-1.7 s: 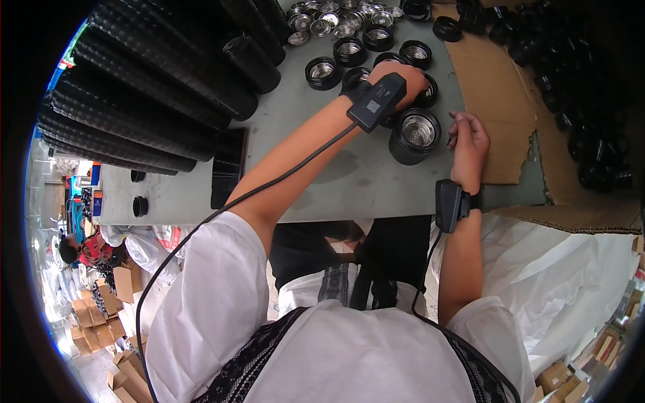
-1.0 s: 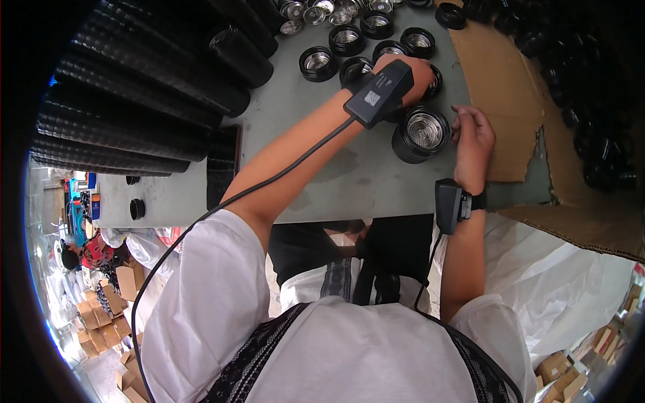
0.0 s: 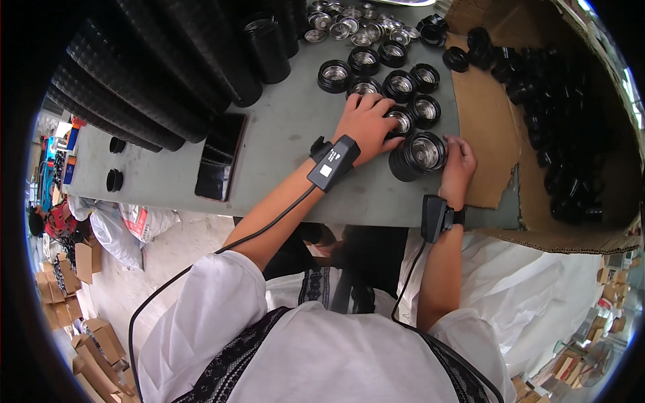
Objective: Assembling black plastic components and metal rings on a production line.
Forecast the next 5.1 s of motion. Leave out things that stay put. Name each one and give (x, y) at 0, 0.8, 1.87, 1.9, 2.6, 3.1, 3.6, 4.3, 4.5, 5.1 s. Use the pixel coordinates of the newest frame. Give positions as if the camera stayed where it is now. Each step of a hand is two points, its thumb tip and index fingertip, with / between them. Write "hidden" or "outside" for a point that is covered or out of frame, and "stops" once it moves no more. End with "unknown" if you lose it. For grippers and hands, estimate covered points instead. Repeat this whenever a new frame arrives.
stack of black rings with metal inserts: (418, 156) (418, 156) (379, 71) (375, 71) (343, 43) (337, 43) (343, 33) (378, 36) (373, 20) (411, 27)
black ring with metal insert: (398, 121) (390, 106) hidden hidden hidden hidden hidden hidden hidden hidden
left hand: (398, 141)/(394, 125) (397, 132)/(389, 105) (387, 110)/(362, 68) (382, 101)/(356, 62) (358, 76)/(330, 46) (350, 73)/(322, 52) (358, 66)/(331, 39) (377, 76)/(356, 45) (385, 61)/(361, 30) (402, 65)/(385, 37)

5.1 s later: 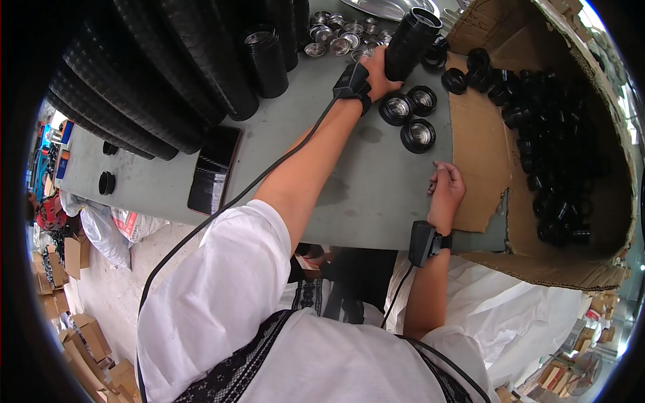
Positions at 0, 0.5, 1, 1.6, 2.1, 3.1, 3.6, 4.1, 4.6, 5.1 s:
stack of black rings with metal inserts: (410, 45) (400, 37) (415, 64) (435, 79) (422, 82) (377, 89) (376, 89) (382, 88) (373, 77) (395, 77)
black ring with metal insert: (418, 135) (418, 135) (418, 135) (418, 135) (418, 135) (423, 136) (440, 90) (434, 89) hidden hidden
left hand: (398, 84)/(383, 54) (401, 85)/(380, 44) (406, 113)/(390, 70) (413, 123)/(401, 81) (401, 127)/(390, 92) (354, 142)/(340, 107) (351, 141)/(336, 108) (357, 140)/(341, 106) stops
right hand: (440, 167)/(434, 163) (442, 164)/(436, 161) (442, 163)/(436, 161) (442, 165)/(435, 163) (440, 166)/(435, 164) (415, 141)/(445, 120) (429, 90)/(459, 80) (424, 92)/(453, 79) (362, 69)/(389, 7) (357, 140)/(380, 107)

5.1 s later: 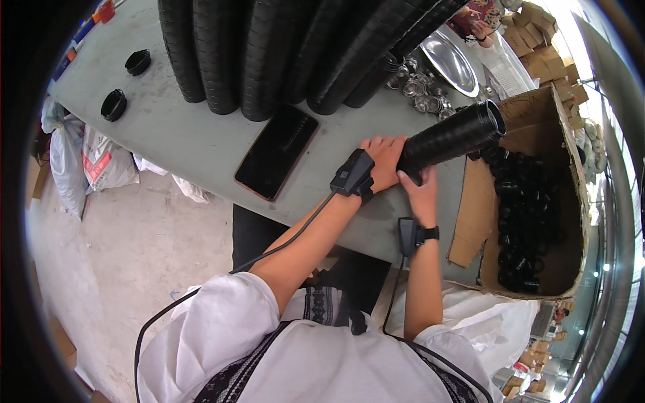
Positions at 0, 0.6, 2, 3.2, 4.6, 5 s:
stack of black rings with metal inserts: (450, 138) (456, 114) hidden hidden hidden hidden
left hand: (398, 170)/(402, 138) (378, 155)/(385, 140) (392, 168)/(395, 162) (406, 132)/(409, 126) (414, 132)/(415, 128) (406, 127)/(408, 122)
right hand: (402, 173)/(425, 153) (404, 146)/(417, 132) (430, 109)/(443, 101) (458, 140)/(477, 138) (509, 178)/(519, 179) (525, 275)/(524, 291)

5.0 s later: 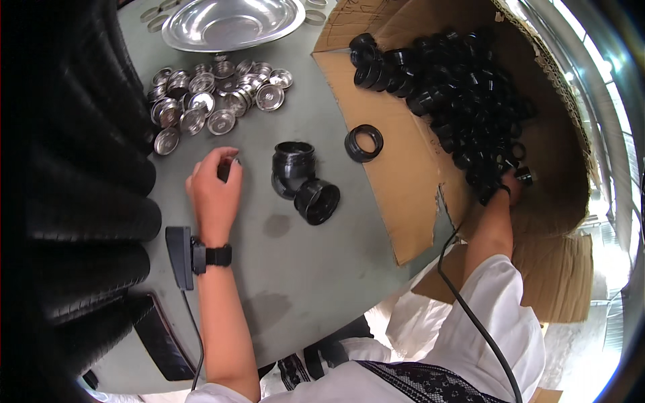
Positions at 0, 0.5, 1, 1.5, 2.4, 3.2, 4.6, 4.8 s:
bunch of black plastic rings: (474, 141) (475, 145) (467, 136) (436, 136) (370, 138) (325, 147) (315, 213) (315, 213)
black plastic ring: hidden hidden hidden hidden hidden hidden (333, 246) (335, 261)
left hand: (234, 165)/(233, 153) (232, 165)/(232, 154) (229, 169)/(229, 158) (228, 166)/(229, 153) (226, 157)/(223, 149) (234, 139)/(234, 137) (262, 173)/(245, 153) (317, 216)/(299, 187)
right hand: (510, 166)/(519, 181) (506, 172)/(500, 176) (510, 164)/(503, 164) (497, 145)/(487, 142) (426, 93)/(411, 90) (381, 84)/(367, 75) (351, 193)/(350, 167) (341, 197)/(339, 171)

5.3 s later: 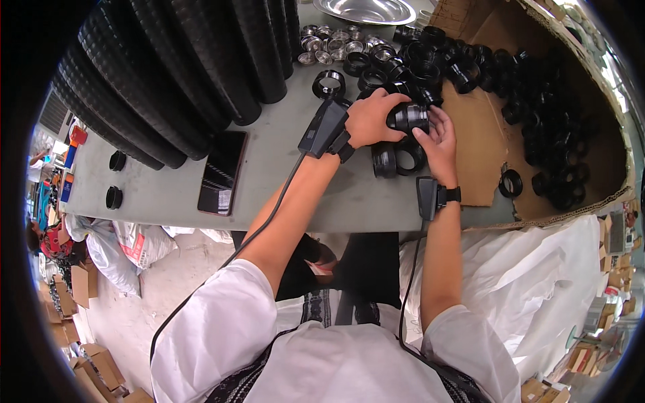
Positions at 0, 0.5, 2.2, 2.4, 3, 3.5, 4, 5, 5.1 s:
black plastic ring: (411, 118) (409, 125) (315, 157) stops
black plastic ring: (383, 161) (383, 161) (373, 167) (364, 167) (361, 173) (364, 174) hidden hidden hidden
black plastic ring: (408, 157) (408, 157) (408, 157) (399, 165) (403, 167) (389, 165) stops
left hand: (399, 138)/(407, 102) (398, 145)/(409, 101) (379, 188)/(375, 152) (371, 187)/(370, 146) (378, 195)/(374, 153) (377, 194)/(378, 162) (379, 190)/(377, 167) (379, 182)/(373, 174) (379, 183)/(373, 175)
right hand: (414, 130)/(433, 105) (408, 141)/(421, 104) (422, 164)/(430, 135) (396, 183)/(400, 158) (414, 154)/(414, 145) (427, 147)/(437, 130) (401, 89)/(408, 82) (407, 108)/(414, 93) (409, 99)/(419, 87)

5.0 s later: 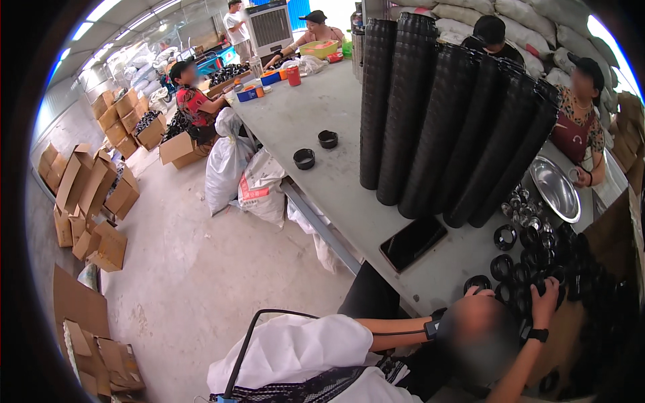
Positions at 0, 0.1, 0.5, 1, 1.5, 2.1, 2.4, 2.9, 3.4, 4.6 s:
black plastic ring: hidden hidden hidden hidden hidden (557, 305) (571, 312) (544, 315) hidden hidden
right hand: (535, 289)/(545, 282) (541, 285)/(551, 280) (553, 311)/(564, 307) (546, 317)/(547, 318) (552, 308)/(553, 306) (561, 304)/(564, 295) (575, 309)/(579, 306) (546, 311)/(553, 302) (548, 280)/(561, 266) (547, 257)/(557, 250)

